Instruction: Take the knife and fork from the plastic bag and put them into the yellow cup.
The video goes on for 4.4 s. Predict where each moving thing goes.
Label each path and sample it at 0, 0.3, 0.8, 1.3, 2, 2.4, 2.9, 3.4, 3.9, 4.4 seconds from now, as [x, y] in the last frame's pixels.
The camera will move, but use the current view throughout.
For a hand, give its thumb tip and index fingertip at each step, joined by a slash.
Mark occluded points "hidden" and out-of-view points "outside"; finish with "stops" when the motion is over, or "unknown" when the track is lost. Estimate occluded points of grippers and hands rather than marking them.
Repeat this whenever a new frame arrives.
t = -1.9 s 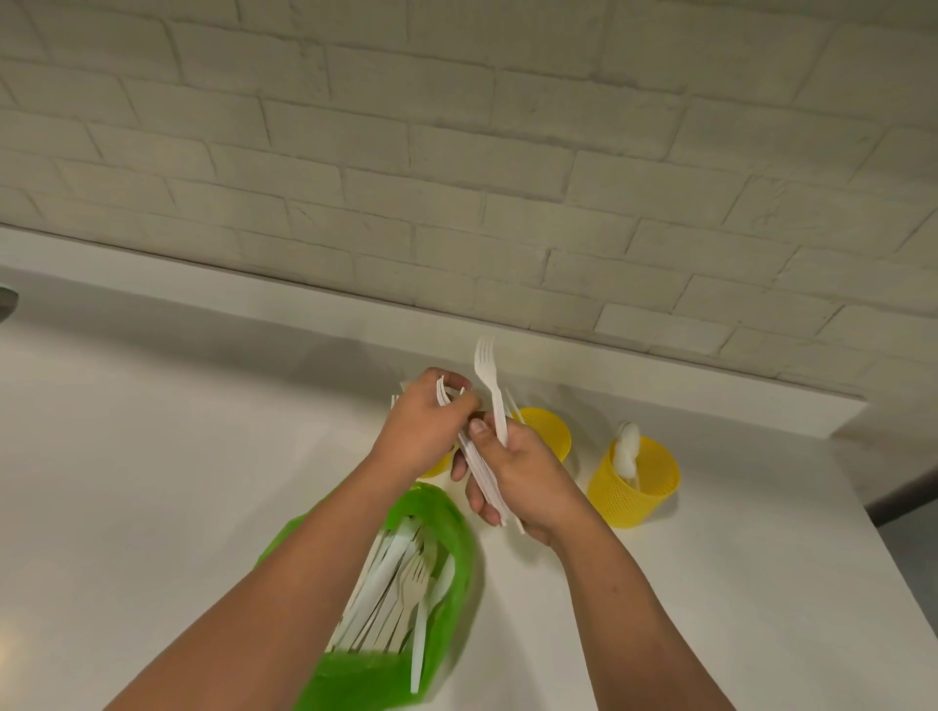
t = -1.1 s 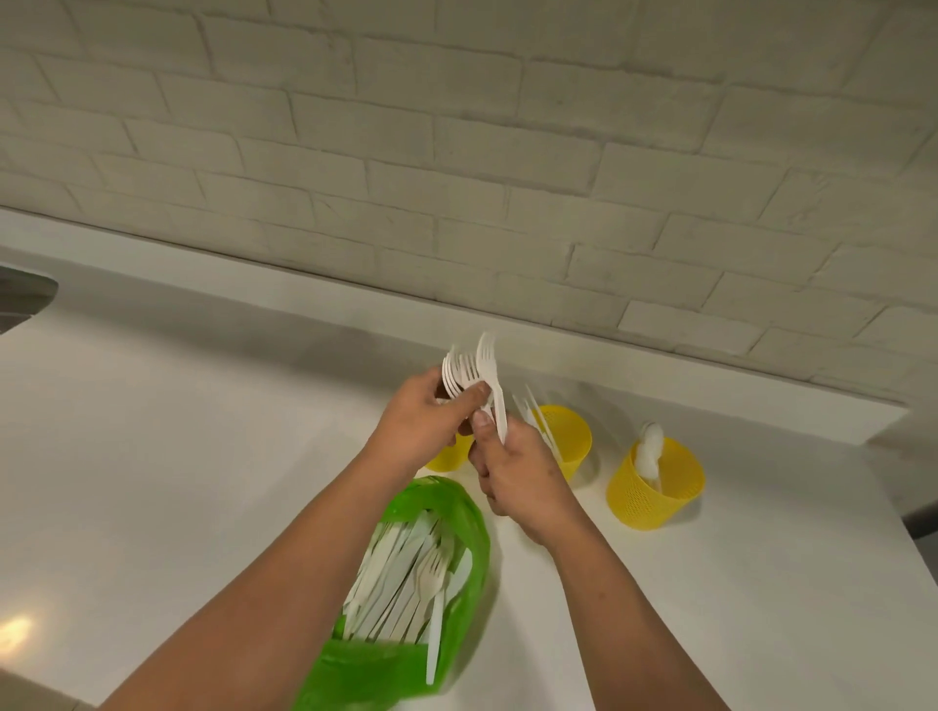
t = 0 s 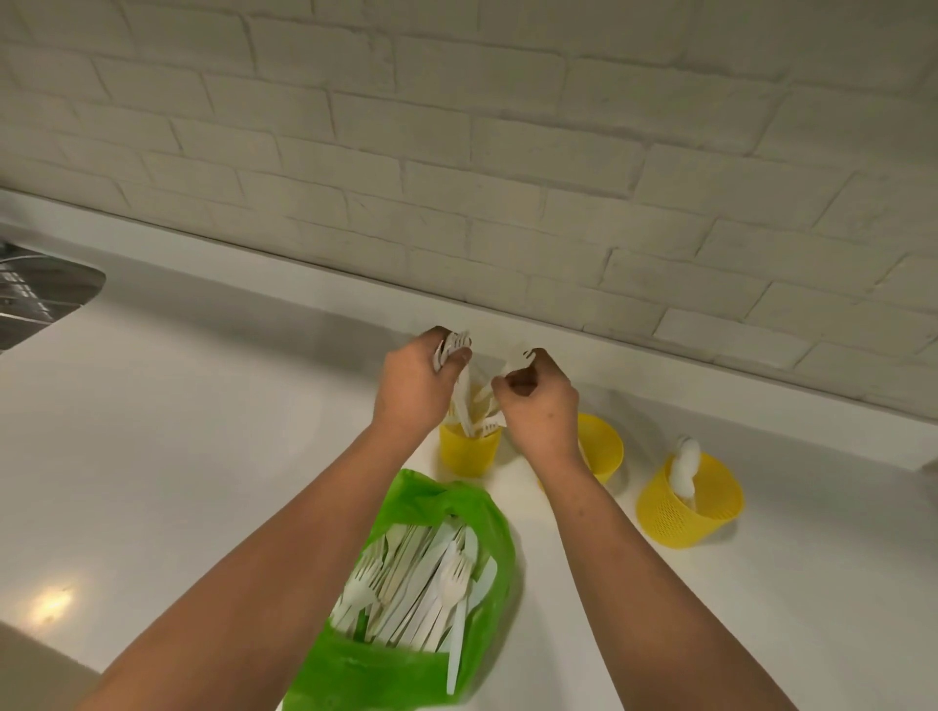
bunch of white plastic forks: [459, 381] [469, 384] [480, 409] [465, 415] stops
left hand: [463, 344]/[454, 354] [477, 352]/[465, 359] [476, 365]/[479, 359] [469, 383]/[469, 379] [423, 386]/[417, 386] [419, 592]/[408, 580] [416, 620]/[394, 583] [413, 631]/[390, 645] [419, 621]/[415, 625] [411, 609]/[400, 636]
right hand: [500, 380]/[511, 374] [500, 368]/[498, 362] [500, 378]/[489, 378] [514, 377]/[494, 366] [492, 448]/[477, 445] [451, 621]/[466, 640] [442, 616]/[453, 616] [424, 611]/[438, 597] [429, 611]/[432, 604] [419, 580]/[428, 562]

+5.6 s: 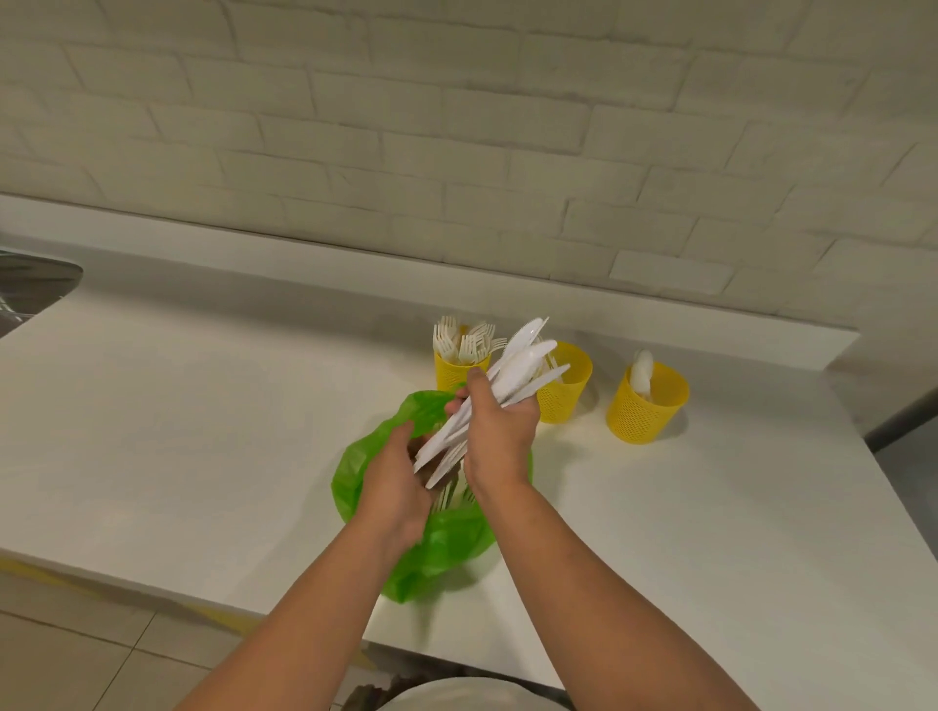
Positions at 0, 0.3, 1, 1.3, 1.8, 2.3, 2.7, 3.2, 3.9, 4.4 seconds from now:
bunch of white plastic knives: [487, 399] [478, 388] [518, 400] [535, 402] [537, 396] [547, 368] [545, 355] [516, 341] [501, 352] [510, 359]
white plastic spoon: hidden hidden hidden [545, 390] [515, 377] [525, 350] [524, 343] [494, 326] [505, 333] [533, 342]
left hand: [417, 426]/[444, 435] [452, 421]/[472, 409] [455, 398]/[502, 407] [474, 385]/[519, 395] [553, 390]/[561, 398] [570, 363]/[568, 367] [558, 358]/[570, 350] [542, 344]/[546, 346] [524, 365]/[538, 359] [539, 362]/[545, 364]
right hand: [471, 375]/[479, 379] [447, 389]/[475, 368] [476, 391]/[484, 402] [488, 398]/[488, 404] [496, 437]/[488, 426] [522, 419]/[539, 414] [524, 412]/[543, 422] [543, 411]/[538, 434] [498, 337]/[515, 348] [543, 340]/[531, 350]

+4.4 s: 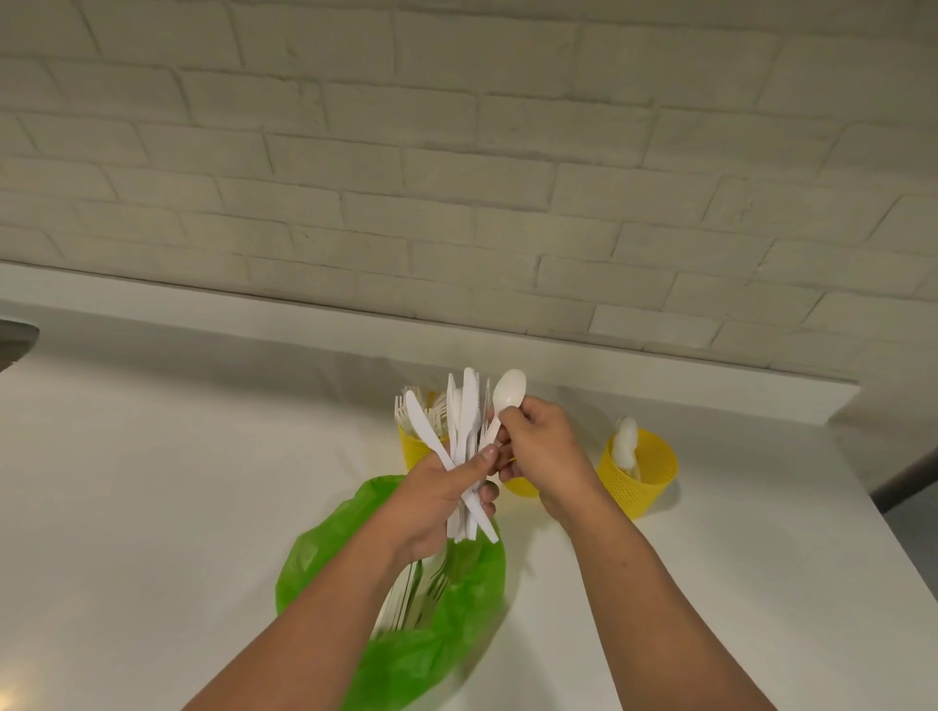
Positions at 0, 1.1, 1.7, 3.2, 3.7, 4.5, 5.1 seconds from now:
bunch of white plastic knives: [463, 454] [479, 429] [479, 437] [482, 434] [458, 433] [573, 452] [587, 445]
white plastic spoon: [497, 422] [534, 427] [527, 414] [557, 368] [645, 399] [688, 418] [632, 462]
white plastic spoon: hidden hidden hidden [514, 387] [579, 396] [656, 457] hidden
left hand: [500, 452]/[509, 452] [506, 441]/[514, 416] [499, 440]/[487, 409] [488, 461]/[481, 450] [484, 442]/[479, 432] [600, 447]/[597, 445] [618, 461]/[603, 431]
right hand: [508, 420]/[495, 432] [494, 432]/[502, 433] [494, 428]/[488, 384] [542, 352]/[538, 350] [657, 361]/[650, 361] [686, 372]/[690, 383] [653, 357]/[651, 332]

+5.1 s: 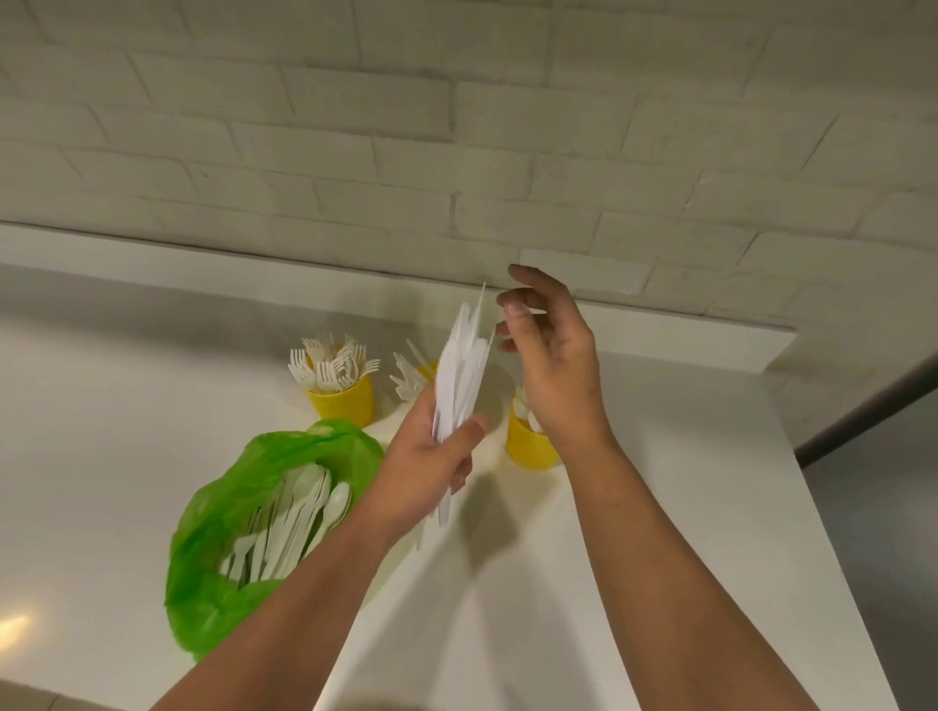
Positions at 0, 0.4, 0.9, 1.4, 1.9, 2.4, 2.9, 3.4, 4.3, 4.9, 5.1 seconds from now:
bunch of white plastic knives: [456, 399] [470, 388] [471, 406] [446, 414] [367, 436] [238, 415] [212, 393] [171, 398] [185, 397] [164, 380] [178, 355]
pair of white plastic forks: hidden [457, 363] [474, 365] [454, 340] [371, 278] [299, 331] [261, 363] hidden hidden hidden hidden
left hand: [484, 415]/[477, 384] [473, 413]/[454, 373] [479, 428]/[465, 373] [448, 440]/[427, 379] [367, 466]/[365, 406] [247, 441]/[239, 395] [230, 400]/[243, 386] [205, 393]/[226, 389] [187, 414]/[207, 435] [197, 325]/[190, 373] [206, 305]/[198, 346]
right hand: [513, 305]/[511, 277] [508, 335]/[491, 311] [489, 350]/[480, 342] [488, 285]/[481, 286] [440, 243]/[427, 233] [326, 294]/[316, 292] [289, 294]/[290, 274] [212, 306]/[220, 274] [192, 338]/[169, 360] [235, 345]/[202, 391] [281, 394]/[229, 410]

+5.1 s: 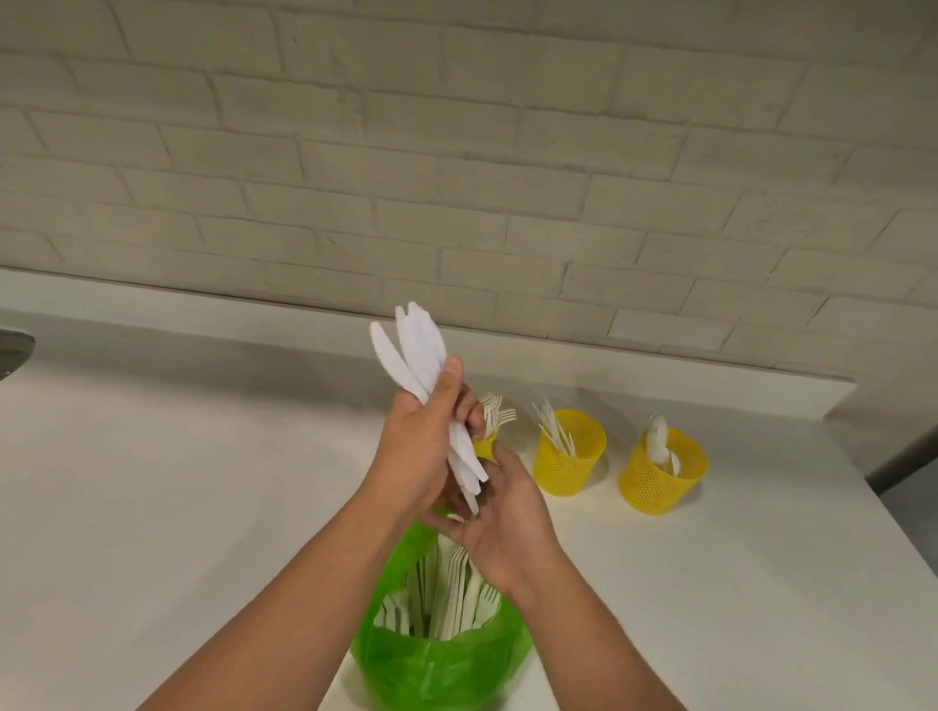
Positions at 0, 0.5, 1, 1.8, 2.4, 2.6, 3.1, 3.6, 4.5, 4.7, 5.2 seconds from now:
bunch of white plastic knives: [437, 403] [487, 405] [562, 398] [583, 394] [576, 431] [567, 433] stops
bunch of white plastic spoons: [447, 589] [447, 589] [447, 589] [447, 589] [447, 589] [447, 589] [447, 589] [447, 589] [449, 573] [455, 575] [455, 567]
left hand: [458, 358]/[457, 394] [518, 382]/[515, 409] [574, 377]/[562, 386] [610, 384]/[582, 392] [604, 392]/[590, 393] [575, 380]/[572, 365] [548, 376]/[551, 354] [463, 610]/[459, 588] [448, 610]/[420, 553] [455, 607]/[423, 545] [462, 586]/[429, 541]
right hand: [486, 441]/[432, 457] [479, 435]/[478, 452] [570, 411]/[543, 420] [596, 398]/[591, 406] [589, 419]/[586, 406] [597, 414]/[593, 415] [631, 373]/[612, 380] [484, 607]/[507, 629] [463, 595]/[505, 573] [468, 597]/[515, 569] [468, 602]/[494, 612]

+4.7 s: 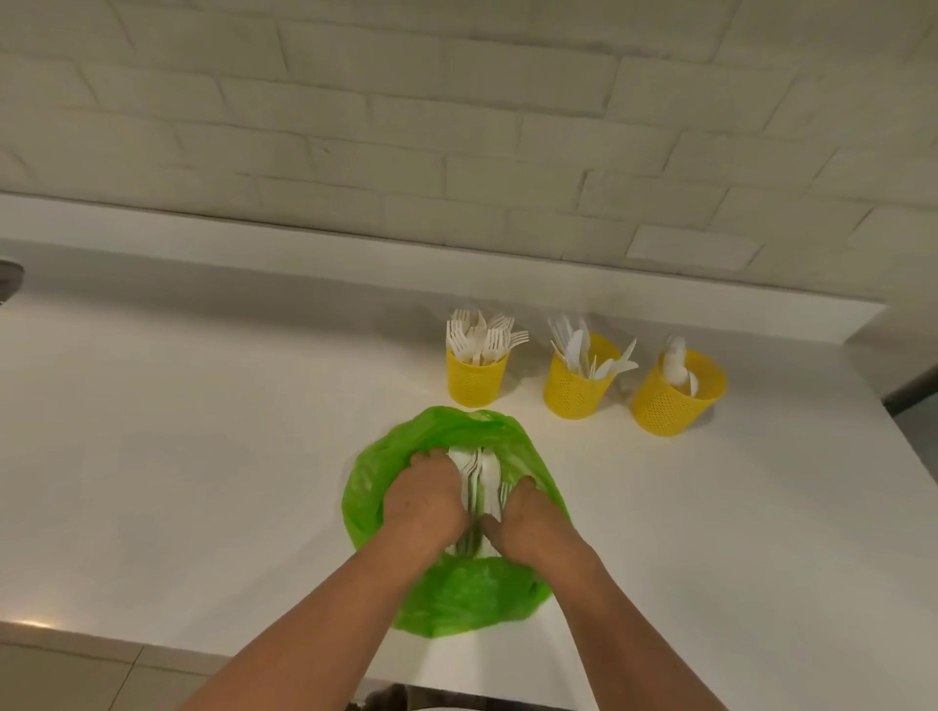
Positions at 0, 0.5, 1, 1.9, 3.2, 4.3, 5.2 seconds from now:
bunch of white plastic spoons: [467, 491] [468, 484] [477, 475] [459, 467] [471, 440] [482, 432] [444, 415]
white plastic fork: hidden hidden hidden [520, 504] [528, 503] [530, 488] [549, 300]
left hand: [468, 520]/[436, 464] [475, 501]/[442, 461] [458, 506]/[457, 491] [460, 461]/[460, 479] [502, 447]/[494, 465] [512, 457]/[528, 451] [490, 418]/[465, 398]
right hand: [481, 511]/[526, 486] [481, 515]/[506, 523] [502, 500]/[514, 504] [505, 449]/[501, 460] [518, 409]/[493, 405] [515, 424]/[482, 415] [564, 275]/[568, 260]

